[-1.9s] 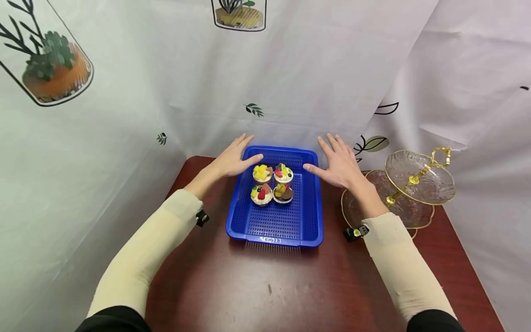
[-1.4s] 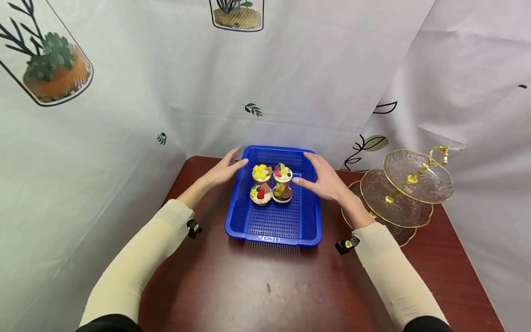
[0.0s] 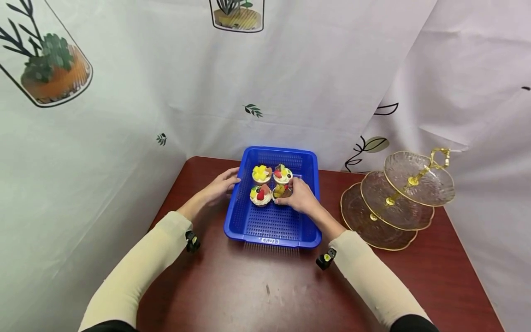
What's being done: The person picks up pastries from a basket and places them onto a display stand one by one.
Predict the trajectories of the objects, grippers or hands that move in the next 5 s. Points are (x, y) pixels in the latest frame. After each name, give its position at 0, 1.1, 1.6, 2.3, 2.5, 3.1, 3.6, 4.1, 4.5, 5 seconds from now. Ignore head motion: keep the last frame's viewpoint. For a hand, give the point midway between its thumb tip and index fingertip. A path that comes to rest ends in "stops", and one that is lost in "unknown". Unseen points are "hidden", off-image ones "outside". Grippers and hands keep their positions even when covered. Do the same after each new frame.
chocolate cupcake with yellow fruit: (281, 193) (279, 195) (277, 199) (280, 195) (282, 193) (304, 190) (345, 171) (388, 168) (407, 168) (410, 170)
right hand: (278, 194) (276, 198) (274, 203) (276, 198) (278, 195) (300, 191) (343, 172) (390, 167) (409, 168) (413, 168)

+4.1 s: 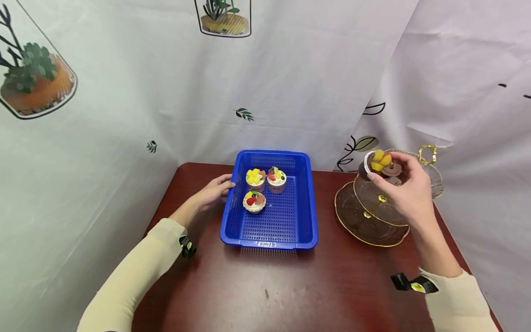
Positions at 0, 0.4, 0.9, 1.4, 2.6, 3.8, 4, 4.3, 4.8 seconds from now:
chocolate cupcake with yellow fruit: (378, 166) (397, 166) (400, 167) (398, 168) (394, 169) stops
right hand: (380, 165) (399, 165) (403, 165) (401, 168) (404, 174) (304, 171) (287, 175) (271, 180) (255, 194)

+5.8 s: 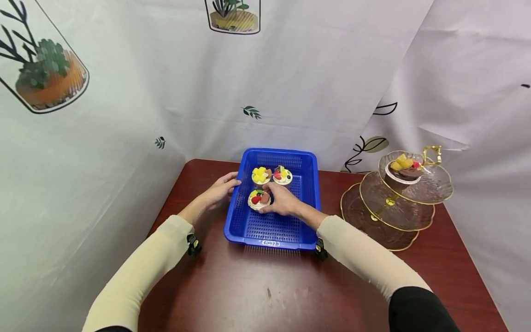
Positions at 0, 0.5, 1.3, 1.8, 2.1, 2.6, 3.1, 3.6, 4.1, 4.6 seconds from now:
cream cupcake with strawberry in tan cup: (259, 200) (258, 202) (267, 198) (302, 181) (335, 174) (395, 166) (453, 156) (474, 160) (451, 173) (440, 178)
right hand: (256, 201) (257, 202) (266, 197) (305, 180) (340, 174) (407, 169) (473, 157) (492, 161) (466, 174) (453, 179)

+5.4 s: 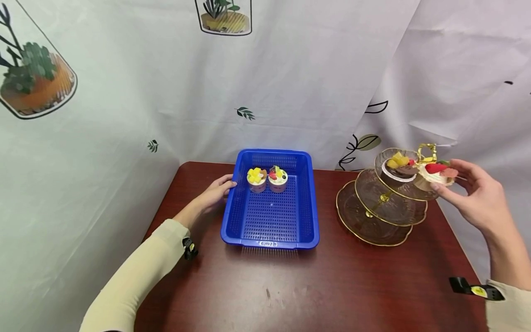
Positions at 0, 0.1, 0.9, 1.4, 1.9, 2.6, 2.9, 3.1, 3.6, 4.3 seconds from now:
right hand: (444, 173) (445, 172) (451, 153) (397, 144) (333, 153) (294, 162) (286, 163) (281, 165) (274, 168) (273, 176)

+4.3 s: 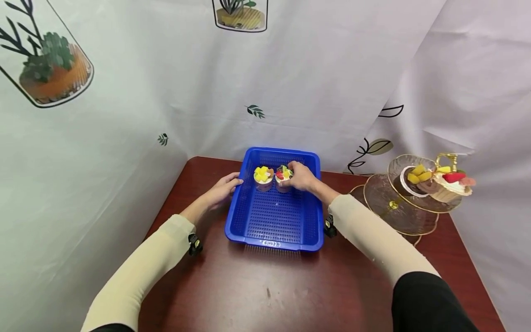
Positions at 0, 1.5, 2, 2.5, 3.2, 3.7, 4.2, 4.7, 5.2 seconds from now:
cream cupcake with mixed fruit and blueberry: (284, 178) (284, 174) (290, 170) (312, 169) (354, 196) (378, 214) (403, 223) (413, 227) (420, 225)
right hand: (281, 175) (282, 174) (288, 170) (311, 171) (356, 198) (383, 218) (408, 228) (419, 232) (427, 228)

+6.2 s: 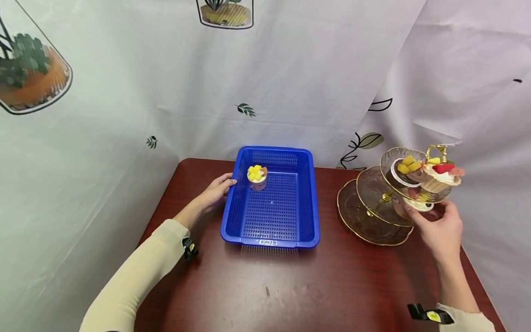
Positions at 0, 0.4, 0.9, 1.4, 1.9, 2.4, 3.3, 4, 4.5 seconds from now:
right hand: (420, 203) (418, 201) (419, 202) (426, 211) (396, 214) (352, 204) (294, 178) (270, 161) (258, 162)

